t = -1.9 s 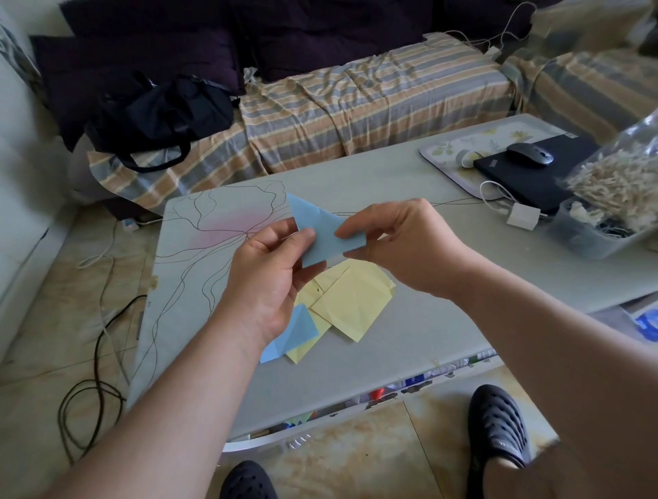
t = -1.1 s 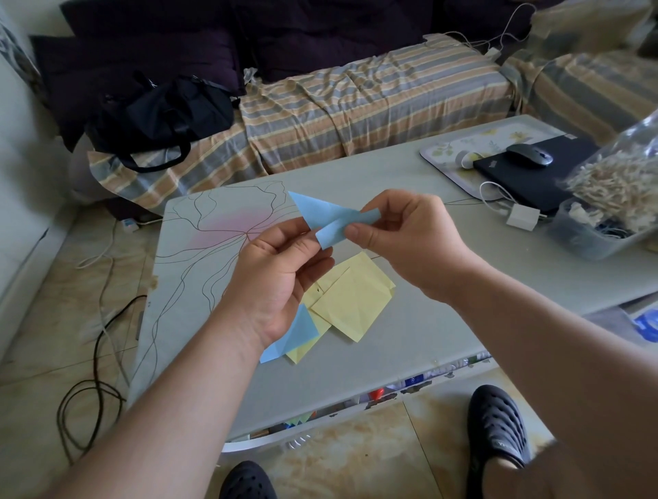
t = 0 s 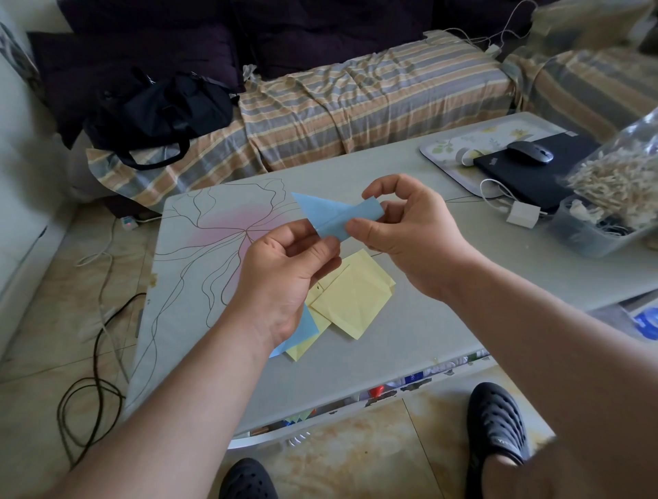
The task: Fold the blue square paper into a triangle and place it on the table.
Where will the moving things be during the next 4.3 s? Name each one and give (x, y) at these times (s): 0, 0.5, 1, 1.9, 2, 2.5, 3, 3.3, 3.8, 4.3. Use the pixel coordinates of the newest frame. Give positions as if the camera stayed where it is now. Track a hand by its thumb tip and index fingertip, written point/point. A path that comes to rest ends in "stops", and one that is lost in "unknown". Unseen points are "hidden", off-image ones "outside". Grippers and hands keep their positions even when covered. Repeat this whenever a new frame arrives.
blue square paper: (333, 216) (328, 219) (325, 221) (319, 224) (320, 222) (323, 218) (324, 221) (321, 221) (328, 216) (322, 217)
left hand: (333, 244)/(330, 224) (336, 242)/(337, 230) (337, 243)/(340, 232) (333, 244)/(335, 230) (332, 243)/(334, 229) (327, 243)/(333, 233) (326, 244)/(325, 229) (333, 245)/(326, 230) (323, 241)/(322, 225) (309, 246)/(323, 225)
right hand: (348, 228)/(364, 204) (345, 232)/(352, 205) (343, 244)/(338, 246) (337, 242)/(358, 248) (338, 240)/(361, 249) (354, 230)/(372, 241) (349, 231)/(368, 243) (340, 239)/(355, 249) (350, 238)/(362, 242) (353, 232)/(350, 246)

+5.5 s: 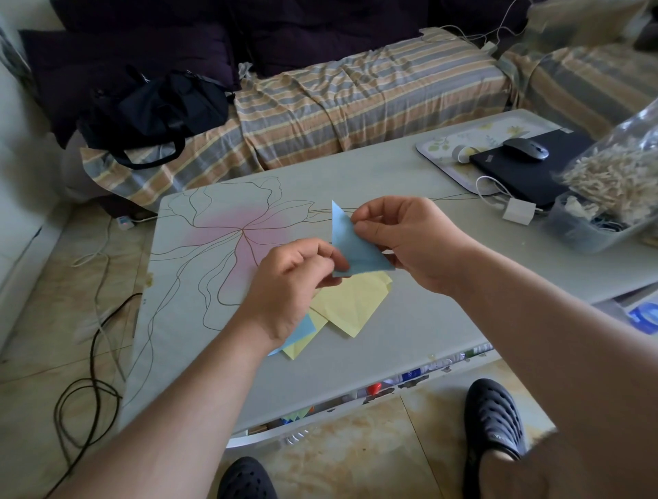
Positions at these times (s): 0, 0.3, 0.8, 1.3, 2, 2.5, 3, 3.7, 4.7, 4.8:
blue square paper: (356, 247) (353, 252) (338, 243) (342, 221) (325, 225) (331, 222) (337, 217) (354, 279) (347, 289) (349, 283)
left hand: (329, 261)/(346, 270) (345, 263)/(321, 241) (326, 239)/(329, 236) (346, 228)/(338, 227) (316, 229)/(311, 227) (333, 241)/(309, 193) (332, 242)/(289, 203) (338, 263)/(320, 213) (337, 253)/(320, 218) (337, 257)/(321, 218)
right hand: (356, 230)/(355, 226) (352, 229)/(350, 228) (348, 238)/(337, 231) (362, 220)/(373, 208) (342, 252)/(344, 225) (346, 246)/(342, 234) (345, 246)/(343, 238) (344, 248)/(344, 216) (342, 253)/(348, 260) (343, 244)/(349, 256)

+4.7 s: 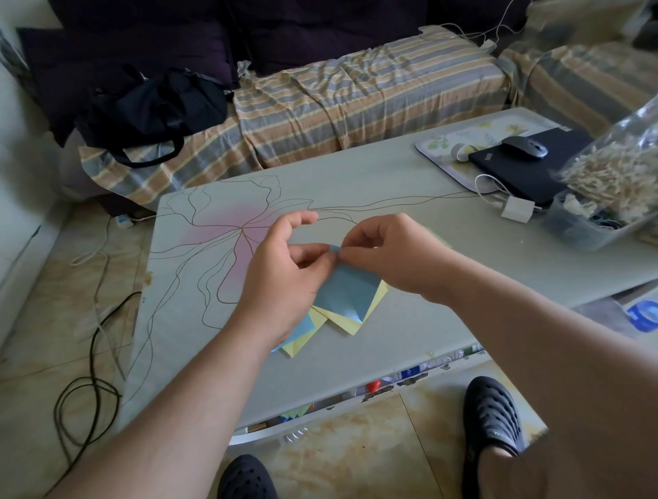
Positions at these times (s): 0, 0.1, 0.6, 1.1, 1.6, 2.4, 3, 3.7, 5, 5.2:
blue square paper: (347, 286) (349, 280) (352, 273) (354, 269) (354, 264) (364, 263) (372, 272) (362, 260) (357, 250) (355, 247)
left hand: (337, 250)/(319, 216) (336, 254)/(320, 215) (328, 247)/(334, 222) (331, 242)/(340, 224) (327, 240)/(332, 223) (327, 245)/(341, 225) (337, 268)/(339, 256) (333, 245)/(332, 235) (323, 230)/(324, 221) (320, 227)/(319, 222)
right hand: (341, 250)/(347, 258) (342, 242)/(348, 253) (348, 236)/(348, 253) (333, 227)/(350, 244) (337, 232)/(351, 237) (337, 237)/(350, 222) (347, 248)/(344, 214) (332, 250)/(340, 241) (332, 219)/(339, 229) (332, 223)/(335, 230)

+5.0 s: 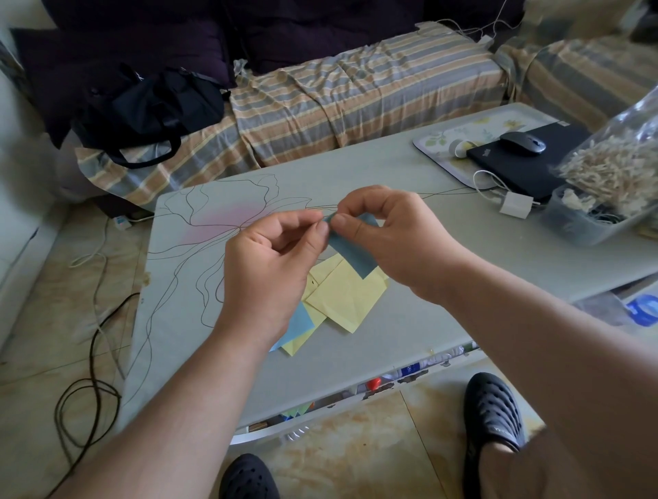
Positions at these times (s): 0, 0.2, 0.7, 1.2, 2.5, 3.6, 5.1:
blue square paper: (355, 247) (352, 244) (355, 245) (349, 246) (363, 268) (364, 277) (353, 222)
left hand: (320, 227)/(320, 219) (317, 225)/(316, 219) (325, 231)/(320, 218) (316, 227)/(315, 222) (331, 239)/(310, 202) (332, 251)/(335, 258) (322, 238)/(328, 246)
right hand: (329, 217)/(336, 227) (329, 220)/(331, 228) (330, 215)/(337, 224) (328, 216)/(333, 227) (328, 246)/(334, 202) (335, 259)/(346, 259) (348, 228)/(362, 231)

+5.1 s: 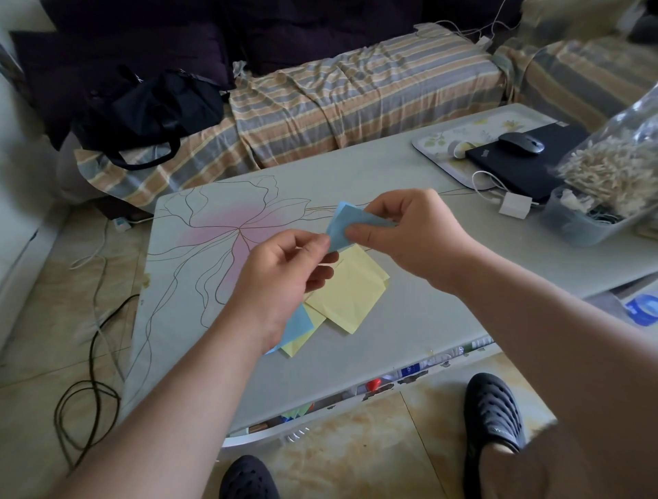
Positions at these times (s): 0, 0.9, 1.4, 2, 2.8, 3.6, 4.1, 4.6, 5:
blue square paper: (352, 223) (350, 236) (354, 230) (357, 234) (362, 250) (349, 205) (348, 202) (340, 198) (327, 200)
left hand: (321, 239)/(328, 247) (340, 255)/(335, 227) (334, 240)/(332, 223) (329, 236)/(331, 229) (333, 255)/(335, 244) (324, 236)/(324, 225) (319, 230)/(326, 242) (315, 229)/(326, 237) (306, 231)/(315, 240)
right hand: (347, 229)/(361, 232) (348, 226)/(364, 231) (348, 220)/(369, 224) (350, 219)/(349, 211) (353, 235)/(359, 223) (331, 234)/(335, 241) (345, 217)/(361, 225) (369, 194)/(381, 200) (388, 164)/(376, 192)

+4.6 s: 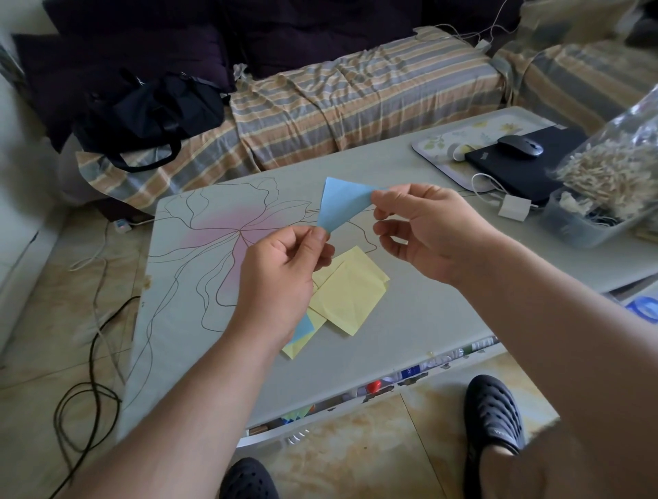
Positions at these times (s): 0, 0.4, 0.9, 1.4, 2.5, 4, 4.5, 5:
blue square paper: (341, 201) (328, 203) (336, 226) (343, 249) (333, 253) (338, 260) (340, 254) (344, 264)
left hand: (316, 231)/(327, 240) (307, 234)/(316, 243) (319, 250)/(323, 260) (333, 250)/(334, 244) (316, 242)/(319, 242) (322, 249)/(323, 254) (320, 245)/(310, 255) (327, 255)/(307, 265)
right hand: (370, 197)/(382, 203) (389, 167)/(376, 195) (357, 238)/(347, 215) (343, 242)/(339, 241) (351, 241)/(351, 244) (345, 251)/(343, 257) (350, 247)/(352, 251) (345, 259)/(374, 245)

